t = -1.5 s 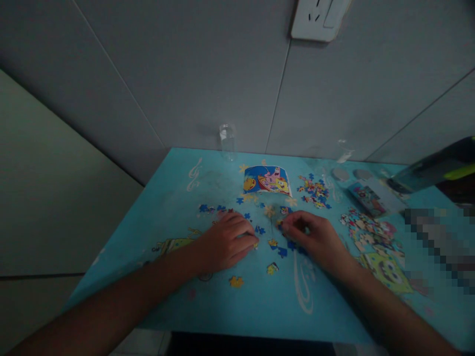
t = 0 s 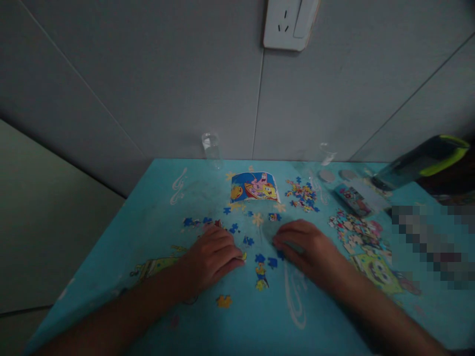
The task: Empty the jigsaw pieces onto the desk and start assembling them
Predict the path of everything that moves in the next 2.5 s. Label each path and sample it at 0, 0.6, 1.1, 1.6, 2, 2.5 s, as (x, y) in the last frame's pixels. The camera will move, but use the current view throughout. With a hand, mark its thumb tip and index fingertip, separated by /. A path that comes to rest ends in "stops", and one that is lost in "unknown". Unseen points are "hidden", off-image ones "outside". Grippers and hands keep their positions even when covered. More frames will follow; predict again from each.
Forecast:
blue and pink jigsaw piece: hidden (234, 236) (240, 239) (240, 241) (255, 243) (279, 229)
left hand: (241, 261)/(240, 260) (230, 237)/(233, 246) (233, 238)/(233, 246) (234, 238)/(234, 246) (252, 241)/(249, 245) (277, 231)/(272, 230)
right hand: (282, 246)/(275, 244) (290, 235)/(281, 230) stops

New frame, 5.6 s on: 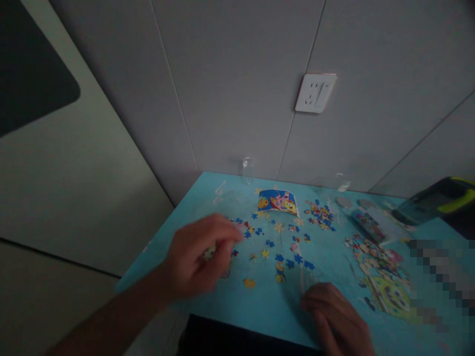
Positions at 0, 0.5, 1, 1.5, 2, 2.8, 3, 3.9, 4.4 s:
right hand: (319, 318)/(304, 312) (312, 229)/(305, 229) (330, 222)/(323, 226) (327, 223)/(322, 226) (325, 226)/(319, 228) (316, 227)/(312, 232) (307, 238)/(303, 240) (296, 249)/(292, 246) (292, 246)/(286, 243)

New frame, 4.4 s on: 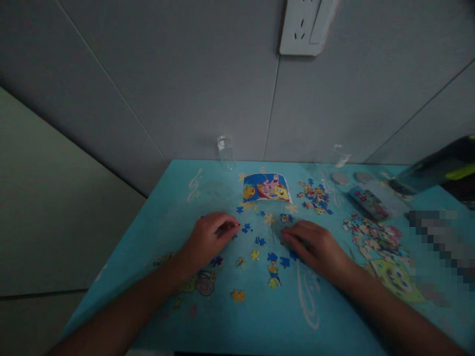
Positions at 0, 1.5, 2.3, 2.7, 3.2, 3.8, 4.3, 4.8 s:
yellow jigsaw piece with blue edge: (237, 226) (299, 239) stops
left hand: (240, 229)/(238, 228) (242, 246)/(247, 246) (243, 249)/(250, 248) (233, 234)/(237, 232) stops
right hand: (285, 242)/(278, 238) (305, 241)/(304, 239) (305, 232)/(297, 226) (309, 230)/(298, 228) (307, 234)/(302, 236) (307, 233)/(302, 234) (306, 242)/(300, 236) (304, 244)/(302, 241)

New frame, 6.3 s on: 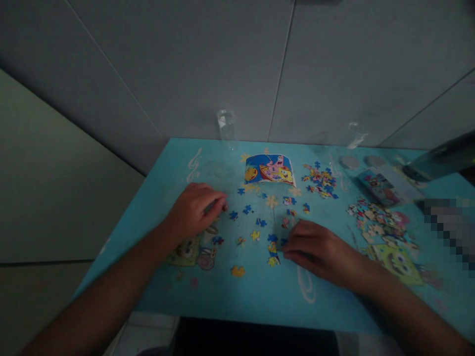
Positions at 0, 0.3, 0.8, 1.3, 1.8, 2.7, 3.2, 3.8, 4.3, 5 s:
yellow jigsaw piece: hidden (216, 216) (216, 216) (216, 216) (216, 216) (216, 216) (225, 210) (224, 209) (224, 209) (229, 208)
left hand: (222, 202)/(226, 200) (210, 189)/(213, 187) (209, 187)/(212, 186) (216, 202)/(222, 197) (221, 210)/(227, 206) (215, 216)/(222, 214) (219, 215)/(226, 211) (222, 215)/(223, 212) (220, 212)/(228, 207) (226, 214)/(232, 205)
right hand: (289, 257)/(283, 258) (284, 266)/(275, 265) (283, 269)/(280, 272) (281, 275)/(277, 275) (281, 271)/(275, 271) stops

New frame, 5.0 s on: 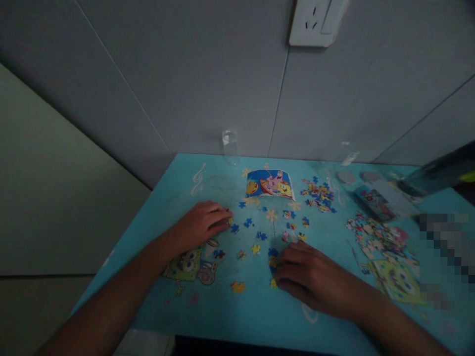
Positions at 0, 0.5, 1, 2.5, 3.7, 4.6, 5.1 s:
yellow jigsaw piece: (231, 222) (247, 235) (271, 255) (309, 236) (309, 239) (312, 245) (312, 245)
left hand: (228, 227)/(233, 218) (228, 224)/(232, 222) (261, 269)/(278, 266) (252, 253)/(262, 249) (251, 254)/(261, 251) (279, 246)/(289, 235) (287, 244)/(297, 232)
right hand: (282, 286)/(277, 285) (282, 284)/(279, 285) (273, 270)/(272, 279) (316, 238)/(316, 239) (311, 245)/(310, 238) (310, 229)/(307, 224) (306, 231)/(303, 227)

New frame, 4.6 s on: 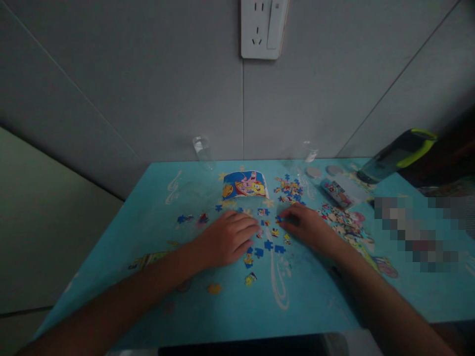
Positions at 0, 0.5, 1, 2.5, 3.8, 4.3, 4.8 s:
left hand: (253, 243)/(261, 232) (261, 241)/(270, 228) (255, 232)/(267, 224) (210, 222)/(218, 215) unknown
right hand: (282, 224)/(280, 219) (279, 226)/(276, 223) (277, 226)/(275, 223) (278, 227)/(273, 223) (294, 226)/(288, 221) (308, 236)/(300, 231) (291, 271)/(281, 262)

